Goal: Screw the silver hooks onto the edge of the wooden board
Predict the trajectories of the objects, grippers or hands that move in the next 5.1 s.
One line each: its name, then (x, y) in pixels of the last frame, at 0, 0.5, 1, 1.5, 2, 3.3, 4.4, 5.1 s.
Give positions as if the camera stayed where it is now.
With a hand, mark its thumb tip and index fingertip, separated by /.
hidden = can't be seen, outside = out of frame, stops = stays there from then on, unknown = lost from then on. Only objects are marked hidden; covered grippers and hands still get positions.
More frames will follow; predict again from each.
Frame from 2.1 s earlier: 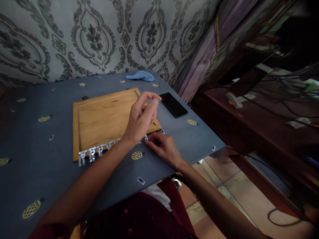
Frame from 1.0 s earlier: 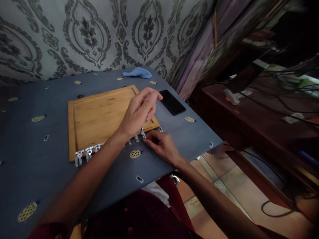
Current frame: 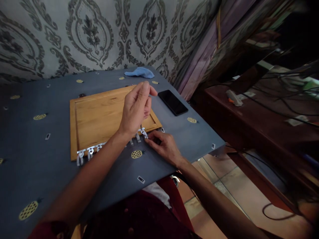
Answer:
left hand: (152, 74)/(154, 96) (157, 86)/(157, 100) (157, 98)/(162, 98) (163, 94)/(164, 98) (152, 103)/(147, 103) (147, 111)/(148, 114) (148, 112)/(147, 120) (154, 107)/(163, 104)

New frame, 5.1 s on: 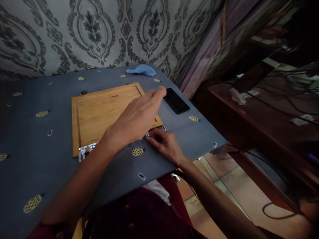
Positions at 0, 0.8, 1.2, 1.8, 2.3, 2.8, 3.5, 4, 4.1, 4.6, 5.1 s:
left hand: (156, 104)/(165, 102) (166, 88)/(168, 96) (158, 83)/(160, 91) (159, 95)/(164, 93) (166, 92)/(166, 94) (155, 97)/(152, 95) (147, 108)/(157, 101) (149, 109)/(159, 106) (149, 107)/(158, 106) (150, 110)/(158, 112) (151, 112)/(159, 110)

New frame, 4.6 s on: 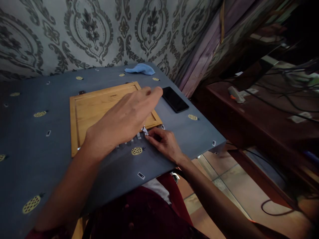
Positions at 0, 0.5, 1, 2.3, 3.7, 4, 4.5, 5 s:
yellow and black screwdriver: hidden hidden (150, 112) (145, 122) (143, 120) (143, 122) (143, 119) (143, 117)
left hand: (148, 109)/(157, 111) (150, 111)/(157, 108) (152, 113)/(149, 110) (171, 90)/(149, 115) (154, 89)/(157, 96) (157, 97)/(162, 85) (155, 92)/(157, 86) (154, 93)/(153, 96)

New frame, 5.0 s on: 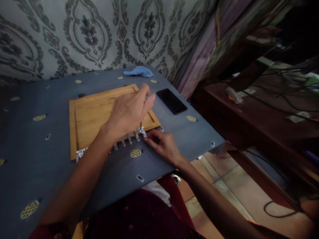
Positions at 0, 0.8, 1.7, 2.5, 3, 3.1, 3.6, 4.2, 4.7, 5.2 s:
yellow and black screwdriver: (142, 119) hidden hidden hidden hidden (150, 112) (147, 112) (149, 111) (151, 111) (155, 111)
left hand: (151, 95)/(151, 99) (142, 109)/(153, 98) unknown

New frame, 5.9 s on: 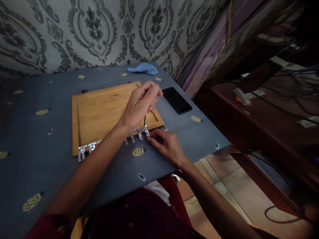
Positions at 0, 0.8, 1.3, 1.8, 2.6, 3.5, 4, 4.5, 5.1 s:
yellow and black screwdriver: (146, 117) (145, 119) (146, 121) (149, 108) hidden hidden (150, 113) (152, 107) (151, 105)
left hand: (159, 84)/(159, 96) (156, 93)/(164, 97) (167, 87)/(168, 96) (159, 94)/(154, 98) (147, 107)/(153, 108) (144, 110)/(154, 110) (152, 118)/(155, 100) (156, 107)/(154, 108) (151, 105)/(157, 102)
right hand: (148, 137)/(149, 140) (148, 137)/(149, 140) (147, 137)/(149, 140) (148, 137)/(150, 140) (148, 137)/(149, 140) (148, 127)/(146, 123) (145, 119)/(143, 120) (146, 132)/(151, 130) (147, 137)/(150, 140)

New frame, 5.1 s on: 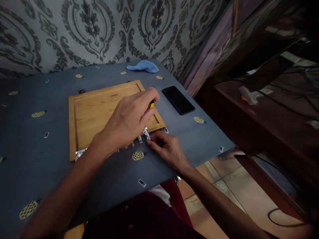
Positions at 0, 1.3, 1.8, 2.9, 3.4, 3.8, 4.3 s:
yellow and black screwdriver: (151, 108) (153, 108) hidden (115, 112) (73, 134) (97, 133) (139, 117)
left hand: (151, 107)/(158, 104) (154, 108)/(158, 106) (157, 112)/(156, 110) (115, 106)/(122, 102) (71, 132)/(75, 126) (94, 134)/(98, 117) (139, 113)/(148, 102)
right hand: (148, 140)/(150, 143) (148, 140)/(149, 142) (147, 140)/(150, 143) (137, 167)/(137, 166) unknown

